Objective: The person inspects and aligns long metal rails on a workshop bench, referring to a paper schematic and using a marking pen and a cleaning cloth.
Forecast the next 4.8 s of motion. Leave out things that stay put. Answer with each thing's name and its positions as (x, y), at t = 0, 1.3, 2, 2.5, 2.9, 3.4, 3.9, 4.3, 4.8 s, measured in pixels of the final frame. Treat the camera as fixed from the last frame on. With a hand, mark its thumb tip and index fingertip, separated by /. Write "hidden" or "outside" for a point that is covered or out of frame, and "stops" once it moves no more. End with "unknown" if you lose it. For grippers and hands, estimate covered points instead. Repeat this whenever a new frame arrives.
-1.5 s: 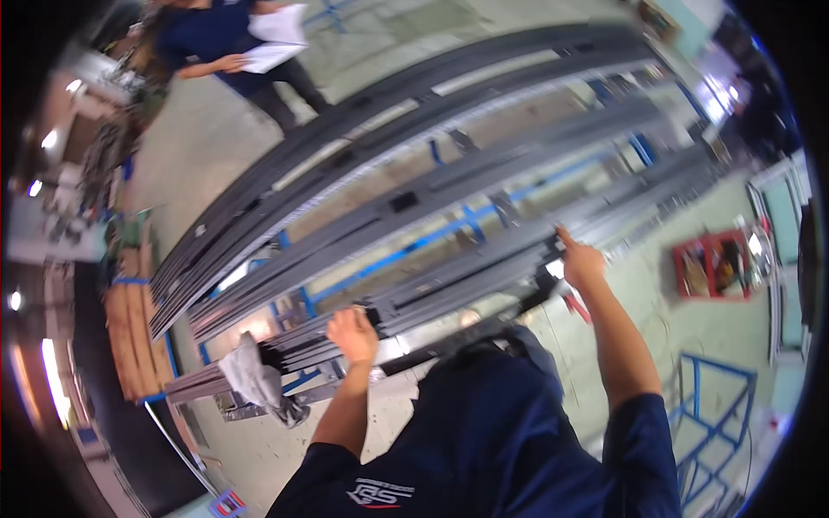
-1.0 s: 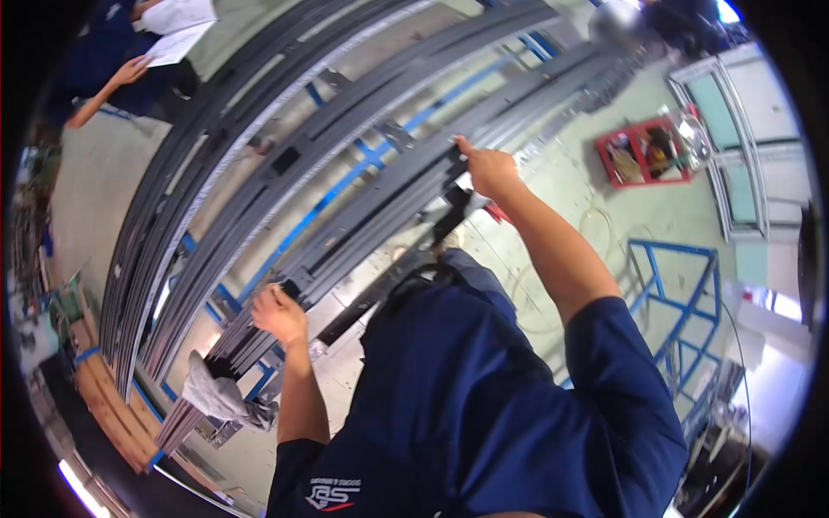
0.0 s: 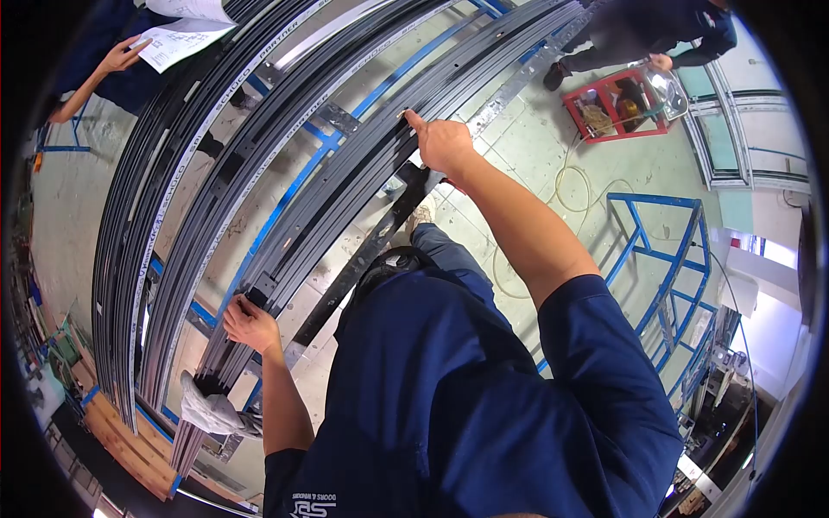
right hand: (426, 136)/(413, 112) (436, 163)/(428, 121) (464, 207)/(464, 167) (457, 229)/(457, 195) (475, 241)/(478, 212) (486, 247)/(489, 222) (481, 248)/(484, 224) stops

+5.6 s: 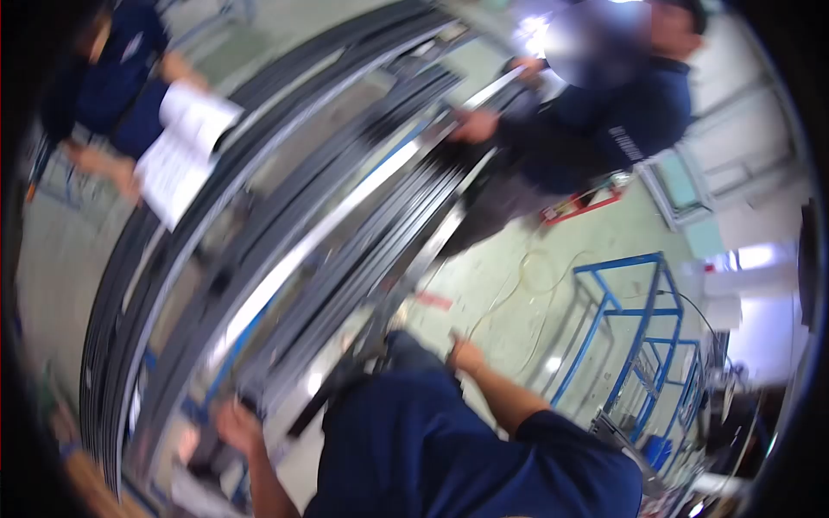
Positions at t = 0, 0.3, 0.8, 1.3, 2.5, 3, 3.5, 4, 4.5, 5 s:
left hand: (235, 402)/(233, 397) (236, 402)/(233, 399) (238, 403)/(236, 400) (235, 402)/(234, 401) (237, 401)/(232, 400) (237, 400)/(234, 400) (244, 407)/(227, 406) (269, 430)/(246, 425) (278, 435)/(258, 431) (323, 438)/(300, 444)
right hand: (450, 352)/(455, 334) (455, 350)/(456, 326) (460, 350)/(461, 327) (459, 351)/(459, 327) (458, 357)/(457, 333) (453, 351)/(452, 326) (461, 353)/(460, 327) (450, 351)/(449, 328) (469, 343)/(467, 324) (500, 309)/(495, 296)

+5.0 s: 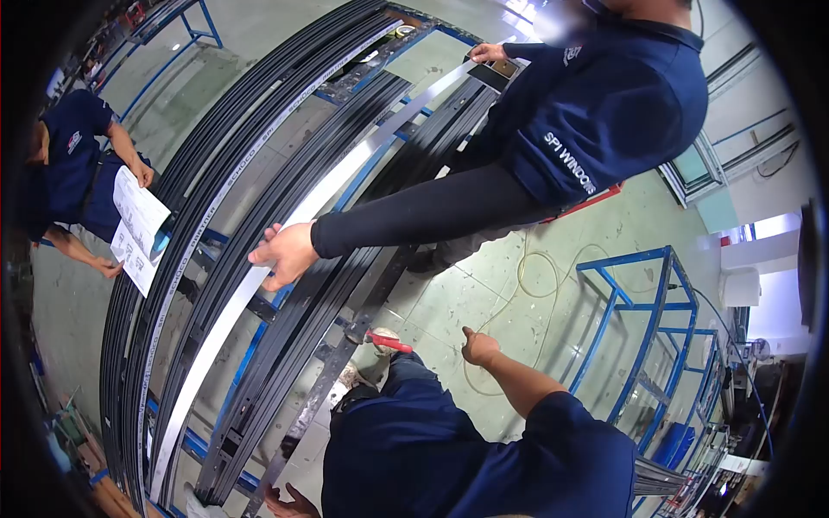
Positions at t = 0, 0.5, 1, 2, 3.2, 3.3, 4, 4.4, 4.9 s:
left hand: (286, 481)/(268, 485) (308, 498)/(289, 497) (306, 485)/(292, 491) (314, 490)/(293, 488) (310, 487)/(290, 485) (310, 487)/(290, 485) stops
right hand: (471, 346)/(467, 330) (473, 321)/(468, 306) (475, 316)/(471, 304) (473, 310)/(470, 296) (472, 315)/(469, 297) (472, 314)/(470, 297) (478, 314)/(474, 300) (475, 318)/(480, 315) (478, 311)/(473, 294)

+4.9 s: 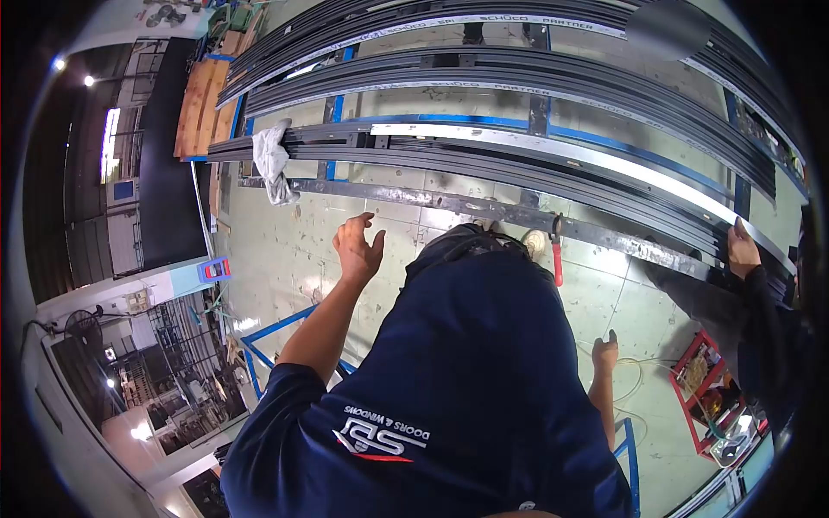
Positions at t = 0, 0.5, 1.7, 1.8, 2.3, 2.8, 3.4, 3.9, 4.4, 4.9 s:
marking pen: hidden hidden (293, 141) (293, 141) (293, 141) (293, 141) (314, 134) (318, 133) (327, 133) (332, 135)
left hand: (380, 235)/(372, 215) (367, 221)/(357, 204) (325, 160)/(316, 147) (327, 156)/(317, 143) (328, 154)/(319, 141) (336, 145)/(328, 131) (359, 133)/(357, 124) stops
right hand: (599, 339)/(612, 329) (593, 339)/(608, 329) (503, 333)/(524, 329) (497, 336)/(518, 333) (483, 334)/(504, 332) (490, 340)/(510, 335) (485, 343)/(506, 339) (483, 340)/(504, 336) (513, 355)/(530, 353) (501, 346)/(518, 343)

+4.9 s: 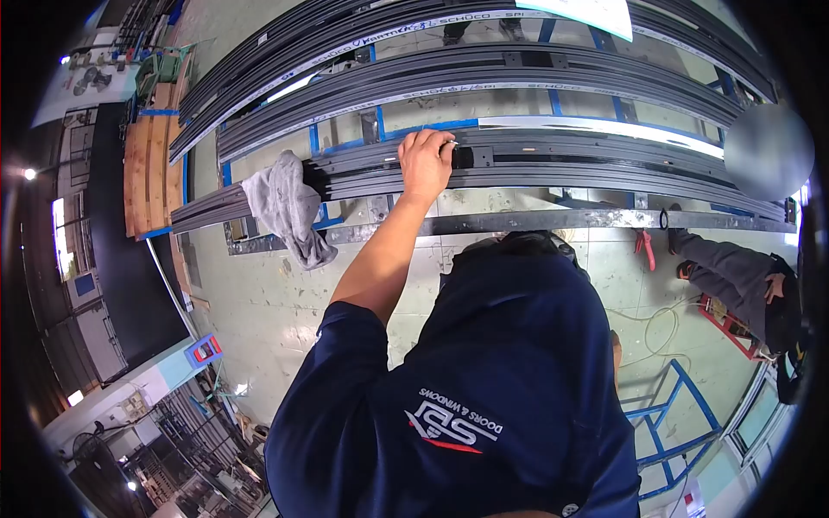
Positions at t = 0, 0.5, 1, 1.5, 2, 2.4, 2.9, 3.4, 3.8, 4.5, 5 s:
marking pen: (421, 153) (444, 144) (438, 158) stops
left hand: (452, 145)/(452, 140) (454, 149)/(452, 136) (445, 167)/(435, 141) (461, 179)/(450, 152) (456, 195)/(440, 169) (448, 162)/(435, 141) (446, 160)/(431, 135) (435, 176)/(417, 153) stops
right hand: (599, 341)/(609, 331) (597, 340)/(609, 331) (611, 319)/(621, 308) (625, 309)/(632, 298) (625, 302)/(634, 290) (632, 285)/(631, 286) (659, 199)/(672, 180) (671, 189)/(674, 168) (671, 188)/(675, 167) (672, 185)/(675, 166) (655, 204)/(671, 187)

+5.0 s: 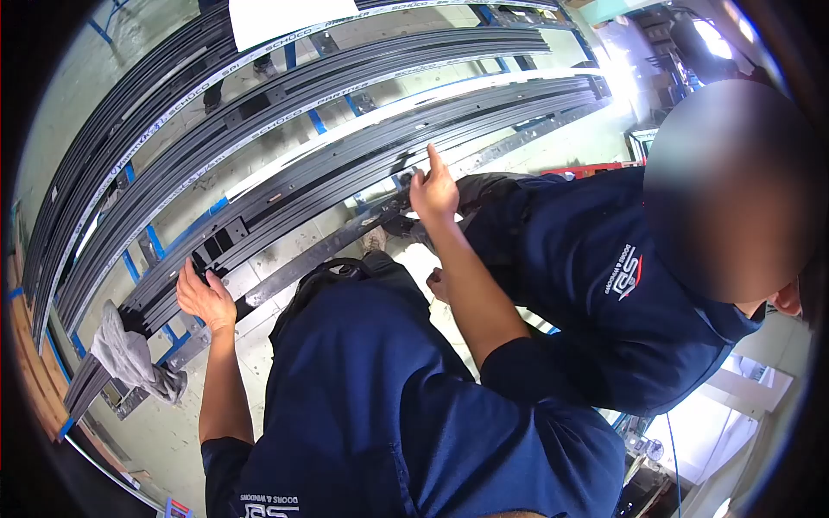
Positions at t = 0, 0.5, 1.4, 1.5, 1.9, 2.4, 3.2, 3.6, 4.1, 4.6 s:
gray cleaning cloth: (129, 356) (129, 356) (129, 356) (129, 356) (129, 356) (118, 360) (23, 268) (52, 246) (83, 238) (83, 238)
left hand: (208, 272)/(186, 258) (216, 272)/(190, 258) (219, 362)/(187, 368) (227, 389)/(197, 398) (158, 371)/(127, 383) (112, 371)/(109, 368) unknown
right hand: (418, 174)/(430, 147) (406, 242)/(404, 215) (367, 240)/(360, 212) (354, 240)/(347, 212) (309, 303)/(291, 281) (220, 369)/(204, 346) (245, 382)/(234, 358) (259, 391)/(249, 367) (261, 379)/(256, 356) (287, 290)/(276, 263)

